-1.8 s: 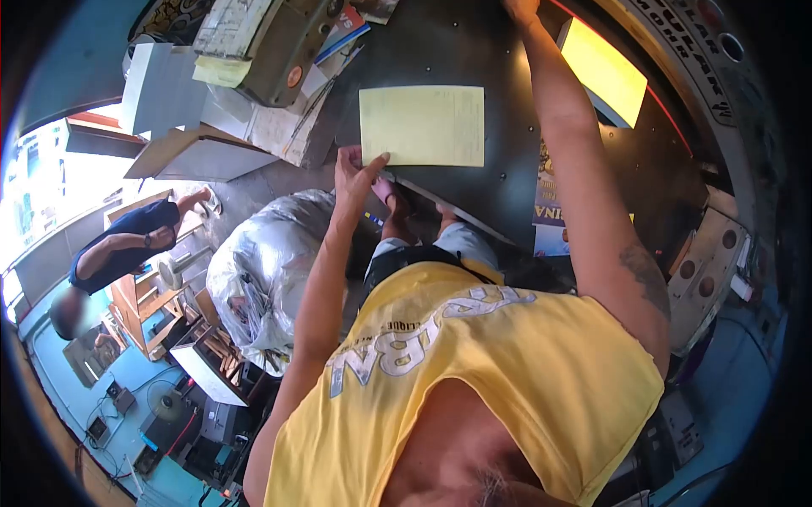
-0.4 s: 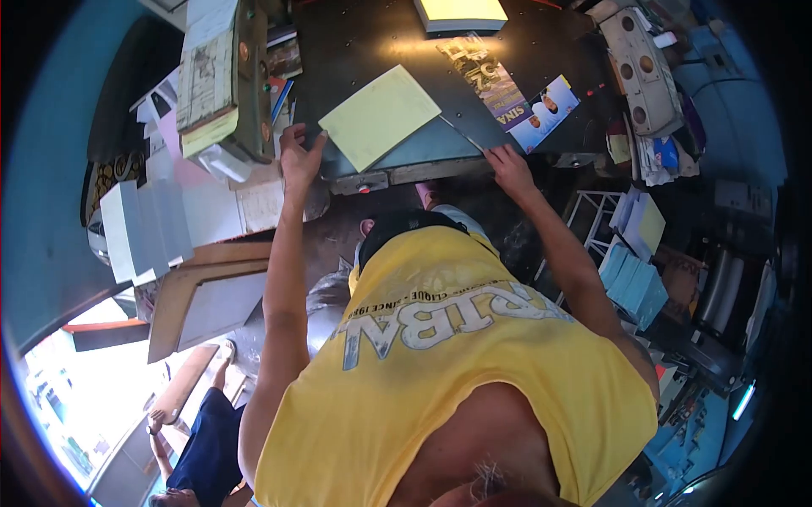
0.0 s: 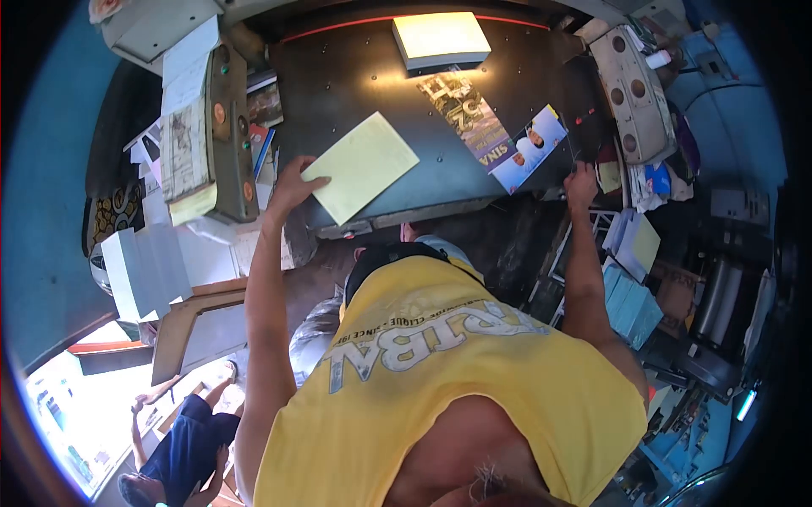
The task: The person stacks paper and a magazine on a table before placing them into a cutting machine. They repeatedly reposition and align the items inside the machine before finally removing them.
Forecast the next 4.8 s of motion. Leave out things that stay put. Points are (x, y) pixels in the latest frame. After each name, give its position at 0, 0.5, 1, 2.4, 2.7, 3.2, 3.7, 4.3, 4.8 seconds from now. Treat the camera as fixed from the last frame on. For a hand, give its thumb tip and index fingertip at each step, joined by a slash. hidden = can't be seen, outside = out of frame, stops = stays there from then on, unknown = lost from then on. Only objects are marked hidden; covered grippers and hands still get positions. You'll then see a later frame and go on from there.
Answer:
pale yellow paper stack: (360, 167) (359, 172) (353, 138) (330, 23) (325, 21) (322, 22) (324, 27) (333, 22) (331, 24)
left hand: (327, 179)/(314, 159) (327, 184)/(315, 168) (348, 165)/(333, 164) (307, 29)/(295, 42) (304, 20)/(296, 35) (310, 20)/(291, 26) (296, 31)/(288, 35) (303, 32)/(293, 31) (301, 32)/(295, 28)
right hand: (574, 173)/(578, 160) (394, 196)/(387, 208) (385, 135)/(386, 129) (340, 20)/(363, 22) (337, 11)/(354, 14) (332, 12)/(347, 15) (344, 16)/(354, 15) (352, 9)/(361, 14) (355, 10)/(357, 14)

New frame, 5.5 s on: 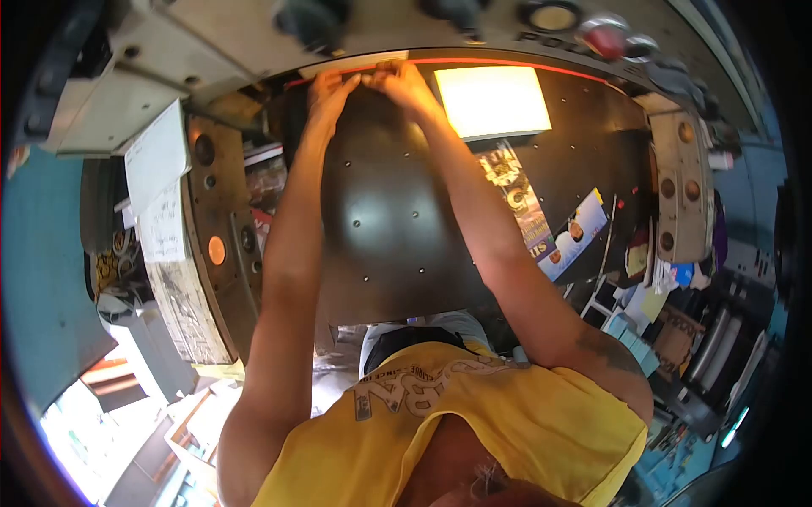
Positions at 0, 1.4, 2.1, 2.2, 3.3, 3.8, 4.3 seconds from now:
thick cream paper stack: (492, 101) (459, 56) (455, 53) (456, 53) (464, 52) (459, 54) (453, 56)
left hand: (357, 76)/(340, 70) (418, 71)/(402, 75) (344, 72)/(300, 77) (323, 64)/(289, 69) (311, 69)/(306, 65) (316, 71)/(310, 62) (314, 80)/(313, 65)
right hand: (368, 79)/(376, 71) (492, 49)/(503, 57) (480, 51)/(516, 50) (483, 45)/(510, 39) (432, 49)/(428, 48) (435, 54)/(433, 51) (487, 47)/(504, 50)

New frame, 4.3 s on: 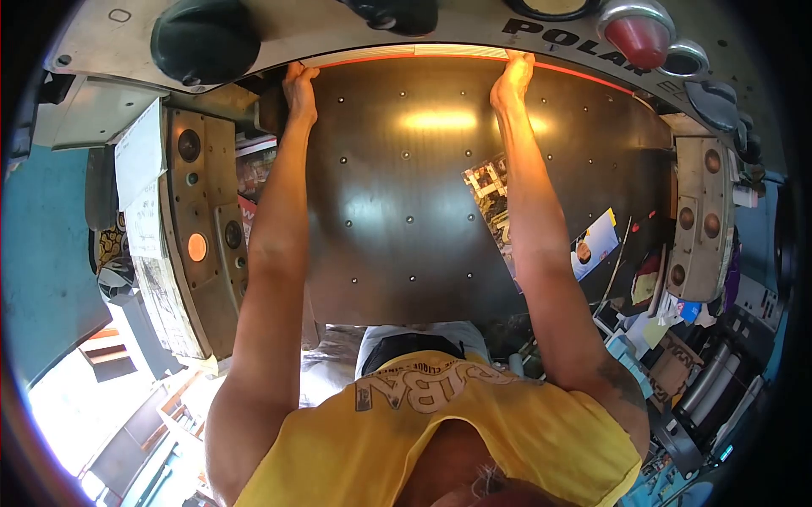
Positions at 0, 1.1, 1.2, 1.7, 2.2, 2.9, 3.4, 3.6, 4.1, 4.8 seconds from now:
thick cream paper stack: (467, 51) (479, 49) (482, 48) (486, 46) (473, 50) stops
purple and gold SINA magazine cover: (492, 213) (492, 213) (492, 213) (492, 213) (492, 213) (533, 231) (426, 180) (419, 134) (382, 87) (382, 85)
left hand: (315, 69)/(315, 54) (317, 69)/(311, 47) (318, 70)/(309, 46) (325, 71)/(318, 51) (332, 65)/(315, 47) (338, 85)/(311, 78) (326, 53)/(335, 53) (325, 58)/(333, 56) (319, 60)/(335, 54) (439, 49)/(439, 51)
right hand: (505, 44)/(525, 49) (450, 35)/(451, 28) (453, 26)/(454, 19) (439, 46)/(434, 41) (469, 57)/(470, 66) (490, 232)/(520, 214) (411, 216)/(422, 183) (393, 169)/(403, 135) (348, 121)/(364, 85) (345, 126)/(369, 88)

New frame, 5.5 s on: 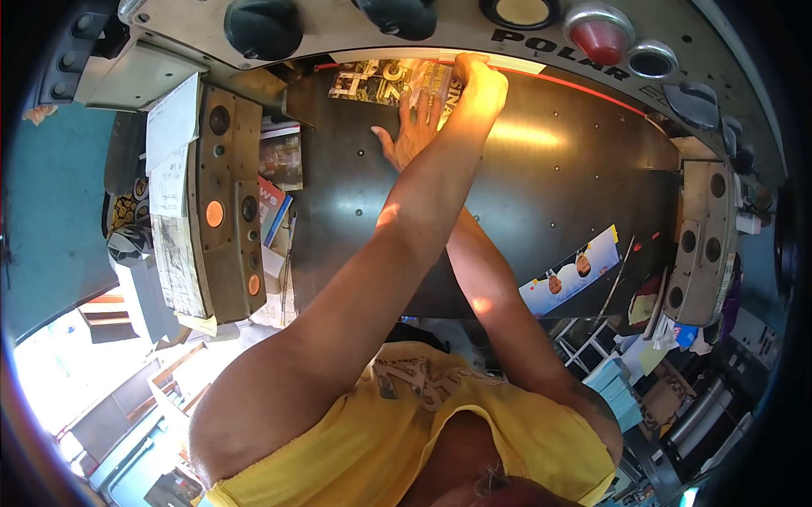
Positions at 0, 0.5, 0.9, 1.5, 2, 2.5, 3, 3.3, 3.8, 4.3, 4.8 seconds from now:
blue printed strip with two portraits: (570, 273) (570, 273) (570, 273) (581, 250) (588, 118) (568, 102) (541, 93) stops
left hand: (473, 54)/(468, 57) (465, 55)/(467, 57) (474, 74)/(475, 69) (517, 83)/(509, 66) (520, 81)/(505, 79) (501, 63)/(500, 61) (476, 119)/(485, 96) (390, 79)/(383, 64) (489, 97)/(494, 78) (489, 95)/(496, 75) (488, 103)/(494, 85)
right hand: (378, 128)/(408, 93) (383, 120)/(413, 83) (405, 136)/(432, 97) (553, 275)/(569, 257) (532, 120)/(554, 104) (515, 101)/(533, 81) (507, 97)/(530, 78) (495, 88)/(504, 80) (518, 101)/(536, 83) (516, 107)/(536, 87) (518, 111)/(540, 94)

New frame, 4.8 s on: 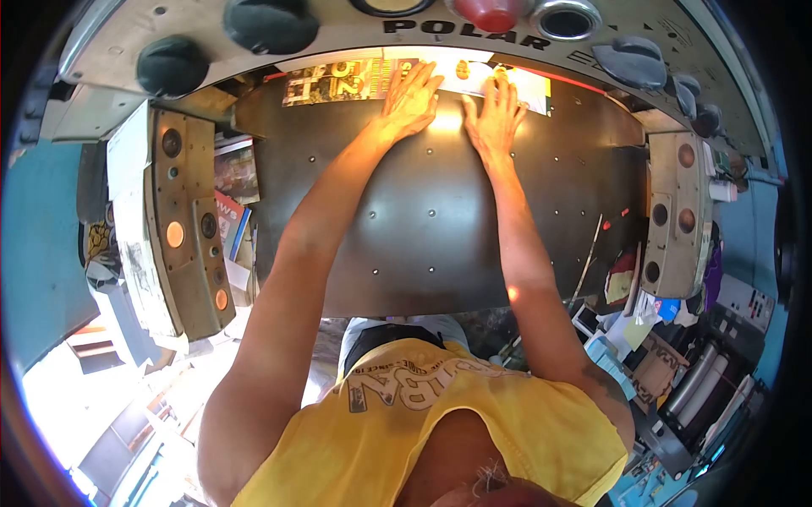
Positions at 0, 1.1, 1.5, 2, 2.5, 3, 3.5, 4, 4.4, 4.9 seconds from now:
thick cream paper stack: (440, 53) (435, 49) (440, 49) (462, 56) (454, 54) (446, 52) (437, 50) stops
left hand: (434, 96)/(439, 77) (304, 75)/(277, 70) (308, 68)/(278, 61) (307, 64)/(296, 60) (298, 61)/(281, 58) (331, 58)/(319, 59) (398, 67)/(385, 65) (391, 54)/(380, 63) stops
right hand: (467, 100)/(489, 81) (428, 67)/(438, 61) (417, 58)/(423, 59) (490, 44)/(486, 38) (484, 59)/(495, 52) (430, 57)/(437, 57) (429, 247)/(436, 243) (522, 290)/(512, 281) (525, 282)/(511, 270) (499, 282)/(511, 277)

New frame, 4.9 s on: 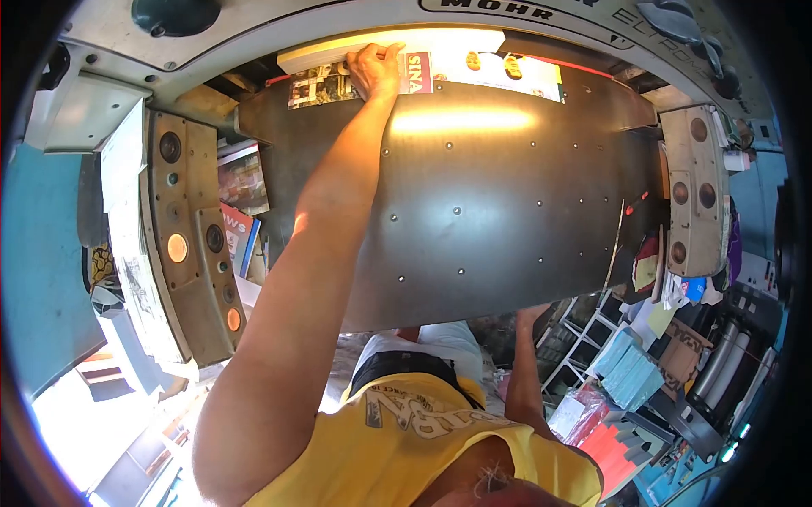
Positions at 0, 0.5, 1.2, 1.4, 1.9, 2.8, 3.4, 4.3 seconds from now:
left hand: (405, 46)/(389, 57) (397, 43)/(387, 58) (388, 42)/(387, 52) (387, 44)/(385, 52) (388, 43)/(387, 53) (387, 42)/(386, 54) (398, 44)/(385, 54) (399, 44)/(388, 53)
right hand: (527, 280)/(538, 274) (539, 283)/(545, 275) (557, 279)/(538, 265) (560, 280)/(542, 263) (555, 278)/(536, 265) (552, 285)/(543, 275) (558, 274)/(538, 260) (557, 275)/(538, 261)

